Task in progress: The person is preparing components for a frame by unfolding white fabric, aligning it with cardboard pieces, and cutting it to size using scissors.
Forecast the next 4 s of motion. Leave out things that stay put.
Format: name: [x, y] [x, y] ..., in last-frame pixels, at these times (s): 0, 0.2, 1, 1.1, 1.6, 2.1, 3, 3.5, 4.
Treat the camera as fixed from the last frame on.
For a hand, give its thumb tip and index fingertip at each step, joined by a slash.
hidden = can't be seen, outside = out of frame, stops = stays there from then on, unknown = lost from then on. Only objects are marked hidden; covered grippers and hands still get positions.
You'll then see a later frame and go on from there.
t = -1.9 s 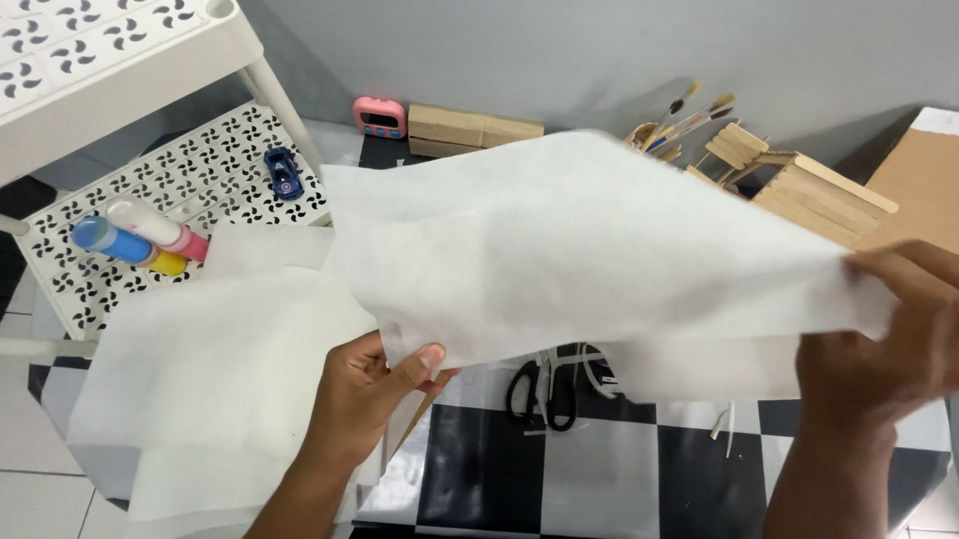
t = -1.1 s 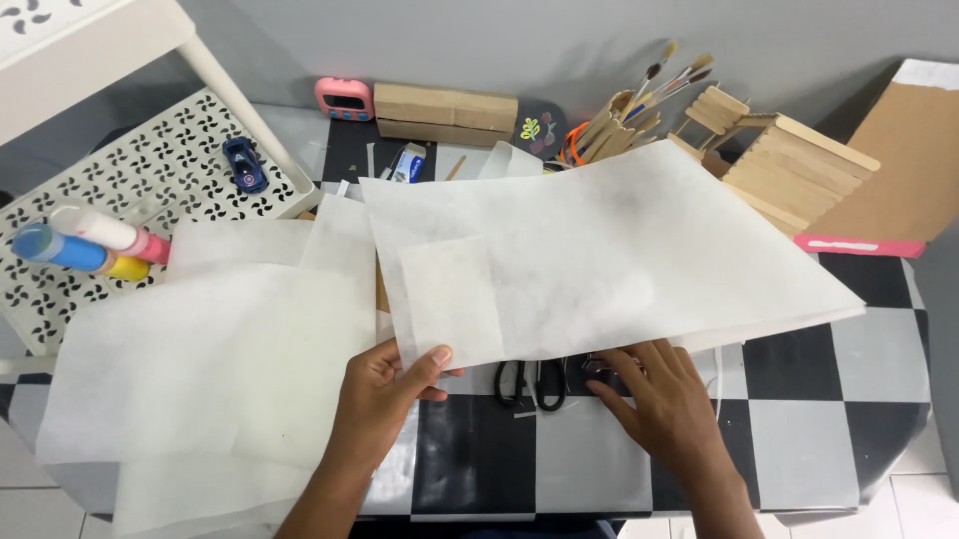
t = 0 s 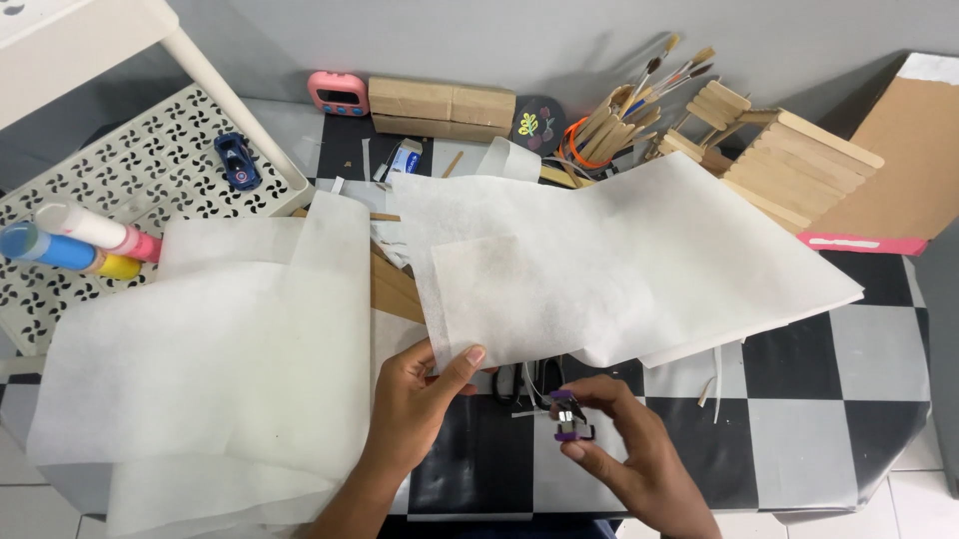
long white fabric sheet with small cardboard piece: [607, 266] [608, 270] [616, 267] [616, 267] [620, 266] [615, 268] [618, 267] [614, 260] [561, 294]
small purple stapler: [568, 418] [536, 395] [509, 386] [505, 387] [499, 377] [493, 383] [497, 369] [497, 360] [535, 513]
left hand: [478, 353]/[489, 346] [483, 355]/[492, 351] [482, 363]/[490, 359] [481, 363]/[489, 356] [482, 363]/[490, 358] [481, 362]/[488, 364] [517, 377]/[503, 345] [493, 354]/[490, 333] [410, 337]/[398, 351]
right hand: [565, 437]/[563, 396] [547, 414]/[534, 382] [520, 393]/[513, 378] [517, 395]/[513, 380] [511, 395]/[506, 381] [507, 395]/[502, 381] [511, 378]/[507, 360] [503, 364]/[498, 351] [501, 500]/[510, 482]

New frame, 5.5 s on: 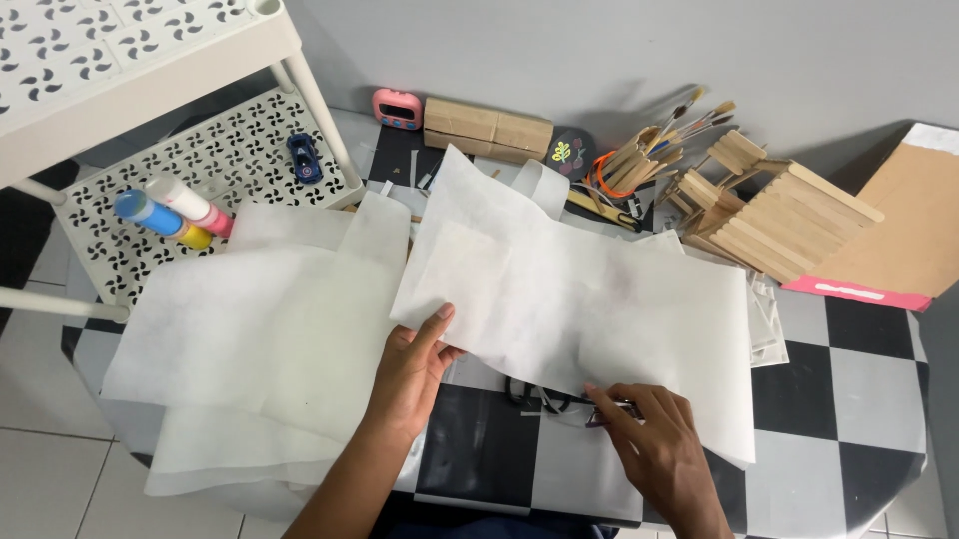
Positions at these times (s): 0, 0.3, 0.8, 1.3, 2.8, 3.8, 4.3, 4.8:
long white fabric sheet with small cardboard piece: [577, 307] [588, 309] [593, 310] [621, 303] [643, 299] [607, 294] [595, 293] [596, 293]
small purple stapler: [611, 413] [650, 408] [692, 403] stops
left hand: [452, 310]/[422, 356] [464, 314]/[457, 330] [504, 342]/[500, 350] [551, 359]/[552, 331] [531, 354]/[522, 378] [511, 329]/[492, 304] [516, 340]/[510, 327] [521, 343]/[503, 297]
right hand: [610, 416]/[590, 387] [654, 420]/[625, 377] [624, 414]/[614, 370] [573, 349]/[584, 355] [602, 323]/[593, 297] [557, 356]/[572, 322] [553, 347]/[541, 353] [550, 351]/[534, 360]

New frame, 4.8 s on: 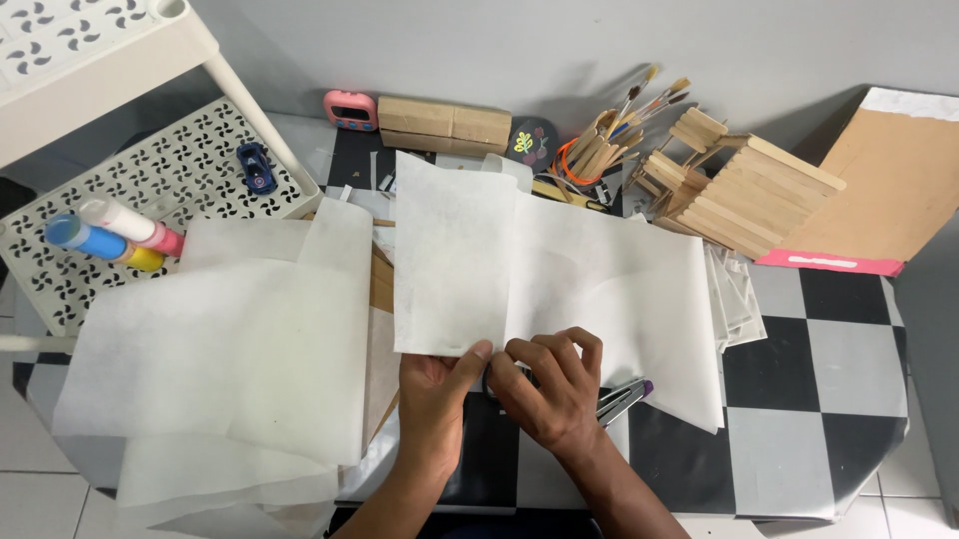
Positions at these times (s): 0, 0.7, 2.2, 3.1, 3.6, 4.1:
long white fabric sheet with small cardboard piece: [557, 284] [538, 284] [659, 352] [666, 369] [665, 370] [672, 358]
left hand: [484, 342]/[466, 296] [429, 339]/[403, 298] [531, 397]/[533, 373] [527, 382]/[521, 361] outside unknown
right hand: [514, 348]/[498, 358] [659, 321]/[718, 302] [571, 345]/[576, 323] [581, 362]/[590, 356] [591, 358]/[597, 357] [603, 351]/[600, 346]

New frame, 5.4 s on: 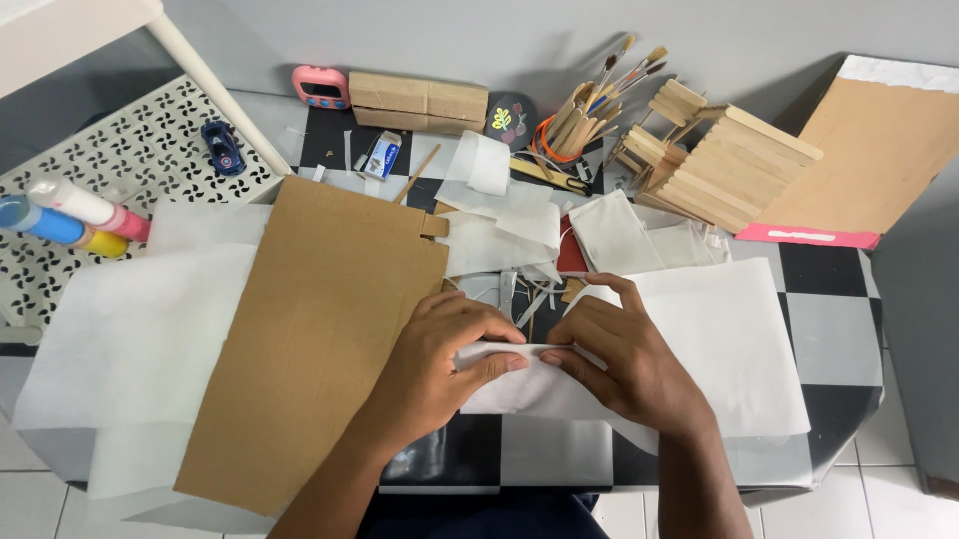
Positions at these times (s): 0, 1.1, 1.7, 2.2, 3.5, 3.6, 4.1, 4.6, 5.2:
long white fabric sheet with small cardboard piece: [637, 352] [627, 311] [544, 308] [551, 290] [646, 353] [648, 358] [652, 354] [657, 353] [654, 341]
left hand: [526, 363]/[516, 347] [488, 332]/[489, 335] [349, 345]/[357, 371] [282, 335]/[302, 344] [467, 352]/[472, 352] [468, 362]/[474, 358] [465, 367]/[418, 296] [476, 366]/[474, 369] [470, 351]/[449, 374]
right hand: [545, 351]/[558, 352] [551, 402]/[563, 399] [736, 343]/[666, 304] [804, 318]/[797, 302] [497, 396]/[463, 421] [506, 391]/[465, 399] [504, 376]/[501, 358] [505, 378]/[495, 401] [590, 407]/[610, 409]

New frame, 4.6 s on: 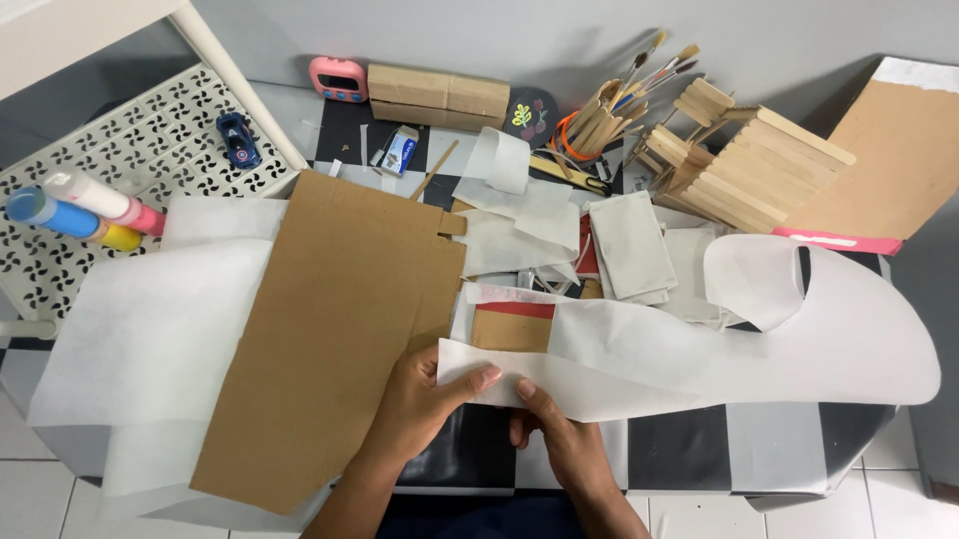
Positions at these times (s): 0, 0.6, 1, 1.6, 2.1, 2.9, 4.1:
long white fabric sheet with small cardboard piece: [682, 359] [679, 347] [670, 344] [674, 348] [672, 348] [665, 352] [662, 352]
small purple stapler: hidden hidden [592, 412] [518, 402] [520, 397] [513, 396] [522, 411]
left hand: [495, 368]/[493, 371] [490, 353]/[468, 375] [484, 343]/[457, 373] [495, 350]/[486, 369] [496, 353]/[481, 381] [495, 354]/[486, 371] [487, 352]/[484, 361]
right hand: [524, 380]/[512, 403] [605, 409]/[626, 412] [603, 417]/[613, 402] [520, 410]/[508, 415] [517, 405]/[495, 390] [507, 408]/[499, 379] [542, 385]/[505, 406]

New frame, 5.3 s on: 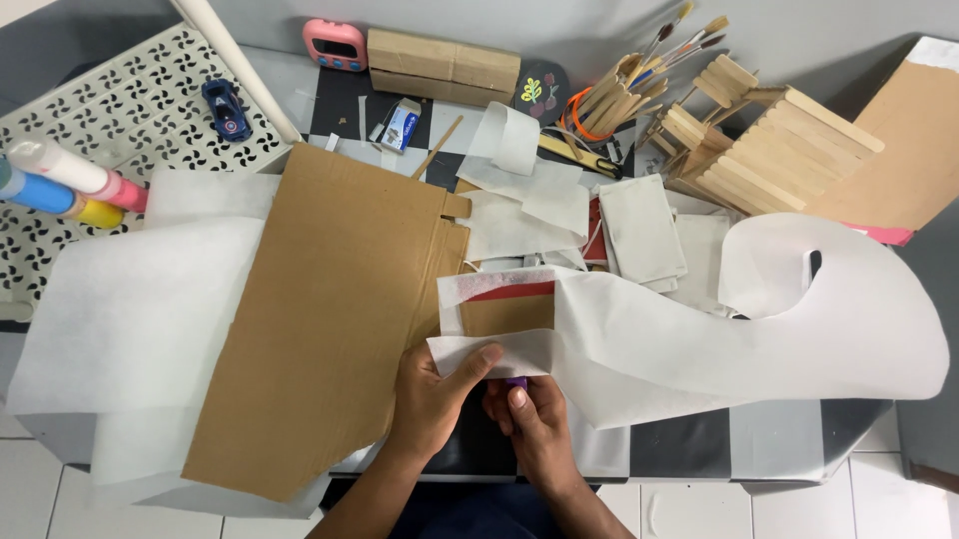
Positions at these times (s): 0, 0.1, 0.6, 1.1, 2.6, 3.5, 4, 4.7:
long white fabric sheet with small cardboard piece: [674, 352] [674, 356] [676, 356] [677, 355] [637, 343] [609, 368] [446, 185] [454, 184]
small purple stapler: [515, 385] [514, 386] [512, 380] [511, 379] hidden hidden [573, 390] hidden
left hand: [496, 349]/[493, 350] [499, 352]/[496, 354] [499, 353]/[497, 356] [500, 351]/[497, 355] [448, 323]/[447, 306] [399, 433]/[413, 361] [400, 406]/[394, 360] [428, 345]/[449, 314]
right hand: [516, 390]/[495, 380] [515, 389]/[495, 400] [512, 383]/[500, 410] [511, 382]/[500, 409] [544, 389]/[576, 350] [708, 326]/[753, 262] [481, 79]/[489, 36] [544, 353]/[536, 312]

